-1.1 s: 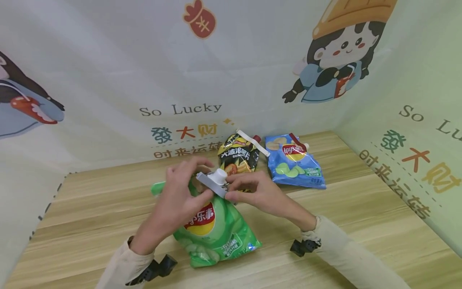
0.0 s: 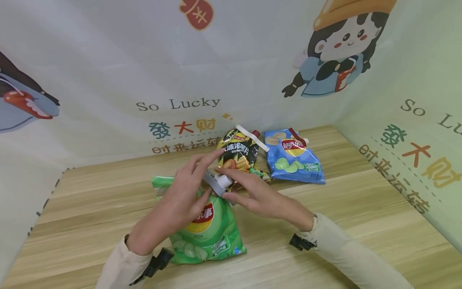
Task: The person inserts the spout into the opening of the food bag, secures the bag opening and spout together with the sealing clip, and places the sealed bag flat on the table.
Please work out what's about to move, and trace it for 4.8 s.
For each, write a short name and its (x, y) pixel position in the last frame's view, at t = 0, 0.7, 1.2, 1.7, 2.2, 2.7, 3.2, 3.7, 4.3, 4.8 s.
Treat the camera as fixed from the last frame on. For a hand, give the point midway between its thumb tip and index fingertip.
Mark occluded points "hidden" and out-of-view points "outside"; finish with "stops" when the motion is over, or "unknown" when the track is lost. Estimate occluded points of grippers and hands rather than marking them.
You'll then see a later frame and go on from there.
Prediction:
gray sealing clip with white spout: (217, 183) (217, 175) (216, 181) (219, 182) (220, 181) (227, 180) (228, 180) (229, 183) (229, 182) (222, 182)
left hand: (214, 168) (199, 164) (207, 171) (209, 169) (212, 174) (205, 172) (215, 173) (219, 179) (220, 178) (209, 171)
right hand: (215, 180) (217, 175) (216, 178) (217, 177) (214, 181) (218, 180) (217, 178) (218, 183) (219, 183) (219, 189)

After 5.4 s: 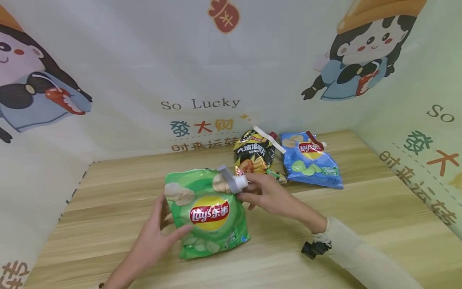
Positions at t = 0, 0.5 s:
green Lay's chip bag: (207, 213) (187, 196)
gray sealing clip with white spout: (233, 181) (209, 163)
left hand: (181, 199) (181, 209)
right hand: (231, 188) (214, 173)

